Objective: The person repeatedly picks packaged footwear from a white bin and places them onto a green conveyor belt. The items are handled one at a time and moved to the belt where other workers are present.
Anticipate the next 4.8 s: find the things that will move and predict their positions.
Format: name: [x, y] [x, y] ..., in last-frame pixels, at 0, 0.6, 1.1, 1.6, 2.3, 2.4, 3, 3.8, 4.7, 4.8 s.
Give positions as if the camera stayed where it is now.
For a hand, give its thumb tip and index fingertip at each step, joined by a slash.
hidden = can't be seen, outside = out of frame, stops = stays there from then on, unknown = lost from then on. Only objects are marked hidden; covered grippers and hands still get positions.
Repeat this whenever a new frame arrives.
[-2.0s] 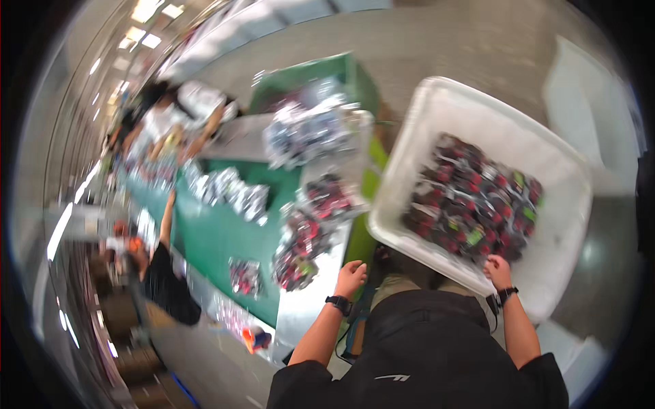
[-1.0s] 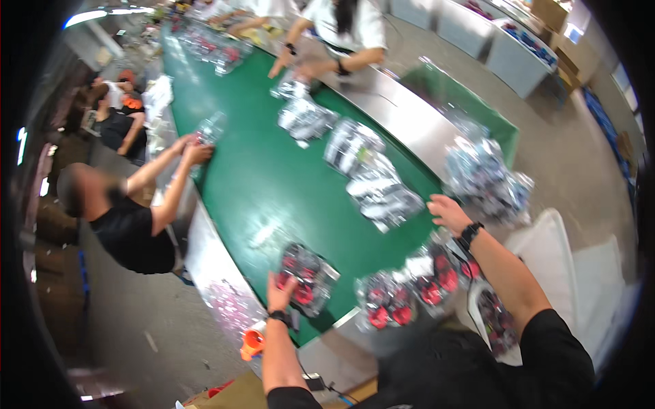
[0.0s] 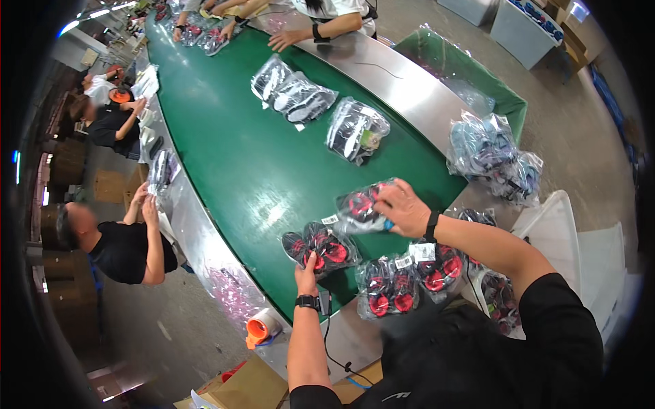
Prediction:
bagged black and red shoes: [321, 248] [329, 246] [369, 258] [476, 300] [548, 339] [548, 339] [529, 338] [531, 340] stops
bagged black and red shoes: [368, 208] [369, 217] [419, 221] [506, 267] [540, 321] [539, 319] [487, 312] [491, 301] stops
left hand: [314, 254]/[311, 253] [321, 250]/[330, 245] [340, 267]/[352, 256] [440, 309]/[439, 282] [537, 340]/[532, 334] [538, 340]/[533, 333] [520, 334]/[517, 330] stops
right hand: [394, 226]/[381, 210] [377, 215]/[387, 208] [445, 233]/[435, 218] [524, 313]/[540, 278] [562, 349]/[558, 339] [561, 349]/[555, 338] [515, 337]/[512, 332] [517, 349]/[512, 344] [528, 344]/[520, 329] [527, 345]/[519, 329]

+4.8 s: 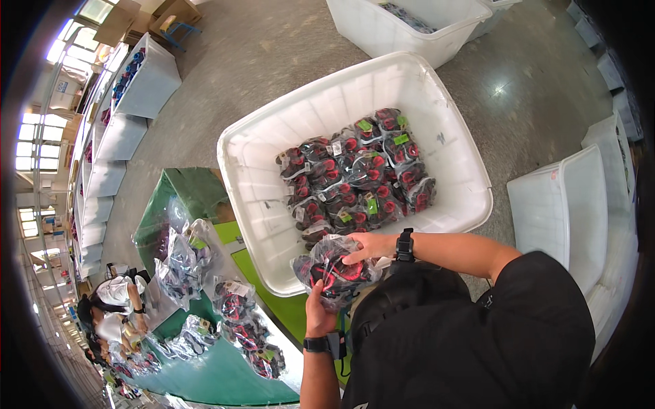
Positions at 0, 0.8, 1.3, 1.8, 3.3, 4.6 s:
bagged black and red shoes: [336, 269] [351, 200] hidden hidden hidden hidden
bagged black and red shoes: [234, 301] [234, 301] [234, 301] [234, 301] [242, 282] hidden
bagged black and red shoes: [200, 333] [200, 333] [200, 333] [200, 333] [215, 349] [272, 289]
left hand: [317, 281]/[331, 273] [323, 344]/[323, 341] [305, 369]/[305, 366] [218, 335]/[219, 336] [217, 362]/[214, 355] [259, 297]/[261, 286]
right hand: [346, 265]/[342, 248] [364, 183]/[361, 195] [289, 211]/[295, 215] [244, 271]/[249, 257] [252, 270]/[254, 275] [281, 262]/[283, 266]

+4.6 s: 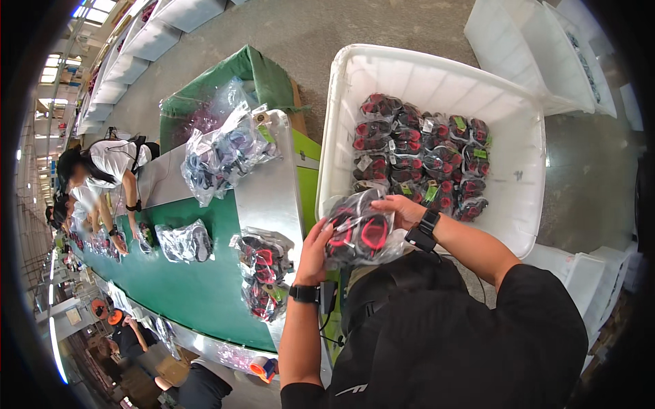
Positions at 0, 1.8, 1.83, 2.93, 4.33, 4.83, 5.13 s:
bagged black and red shoes: [264, 257] [264, 257] [264, 257] [311, 264] [366, 195] stops
bagged black and red shoes: [264, 299] [264, 299] [264, 299] [304, 288] [310, 294] [363, 236] [388, 244]
left hand: [329, 229]/[329, 217] [256, 282]/[248, 280] [257, 280]/[248, 278] [287, 282]/[282, 271] [287, 302]/[285, 301] [355, 225]/[353, 217] [400, 230]/[391, 213]
right hand: [374, 203]/[366, 206] [249, 241]/[242, 228] [248, 244]/[240, 231] [301, 258]/[305, 245] [392, 185]/[395, 180] [384, 228]/[374, 198] [409, 241]/[395, 214]

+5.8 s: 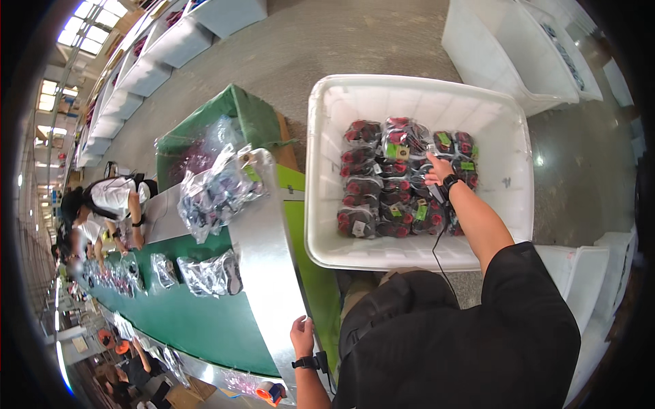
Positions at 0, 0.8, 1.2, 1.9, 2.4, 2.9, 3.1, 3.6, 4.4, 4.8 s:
bagged black and red shoes: [221, 274] [221, 274] [236, 264] [275, 308] [279, 305] [304, 285] [331, 276] [403, 183] hidden hidden
bagged black and red shoes: [194, 275] [194, 275] [194, 275] [194, 275] [194, 275] [194, 275] [194, 275] [194, 275] [231, 263] [249, 253]
left hand: [309, 320]/[306, 317] [231, 288]/[226, 288] [234, 264]/[224, 263] [280, 330]/[265, 322] [294, 312]/[266, 306] [287, 284]/[289, 272] [302, 281]/[304, 267] [293, 314]/[293, 310] [237, 282]/[229, 280] [241, 265]/[235, 265]
right hand: [428, 151]/[431, 162] [437, 218]/[441, 214] [418, 239]/[421, 227] [396, 235]/[398, 228] [370, 242]/[373, 233] [306, 265]/[313, 262] [343, 262]/[342, 255] [421, 184]/[410, 189] [427, 207]/[428, 216] [413, 216]/[417, 215]

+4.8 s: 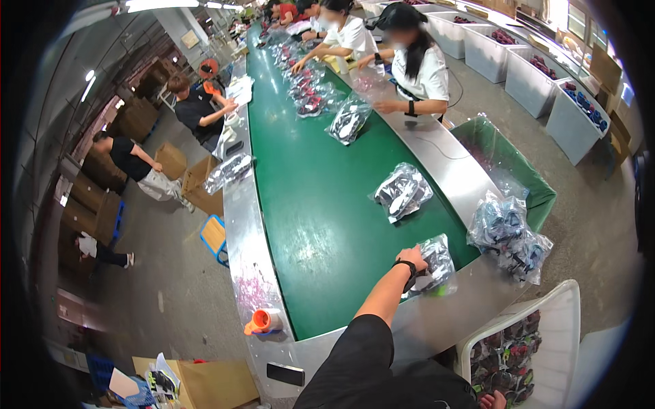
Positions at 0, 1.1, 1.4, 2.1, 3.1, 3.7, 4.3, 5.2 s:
bagged black and red shoes: [430, 265] [408, 292] [412, 295] [457, 364] [500, 360] stops
bagged black and red shoes: [402, 191] [402, 191] [402, 191] [402, 191] [402, 191] [402, 191] [422, 233] [444, 309]
left hand: [426, 267]/[416, 253] [403, 318]/[378, 304] [410, 310]/[402, 299] [488, 368]/[499, 349] [393, 339]/[390, 329] [396, 266]/[391, 256] [409, 238]/[399, 231] [422, 304]/[421, 277]
right hand: [496, 392]/[492, 393] [503, 357]/[501, 359] [502, 374]/[501, 371] [500, 376]/[497, 366] [500, 398]/[498, 398] outside outside [483, 391]/[482, 388]

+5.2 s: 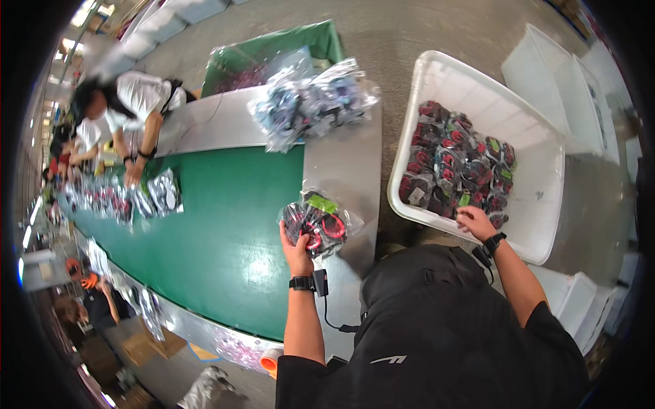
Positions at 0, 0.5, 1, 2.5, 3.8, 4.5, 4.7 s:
bagged black and red shoes: [319, 225] [476, 205] [517, 200] [499, 193] hidden hidden hidden
left hand: [309, 236]/[287, 219] [439, 219]/[416, 178] [481, 210]/[463, 175] [381, 246]/[373, 245] [344, 249]/[339, 247] [335, 243]/[341, 246] [334, 242]/[339, 243]
right hand: [459, 216]/[456, 212] [455, 206]/[452, 196] [492, 205]/[486, 209] [494, 209]/[491, 213] [483, 213]/[482, 213] [460, 192]/[458, 193] [463, 185]/[462, 187]

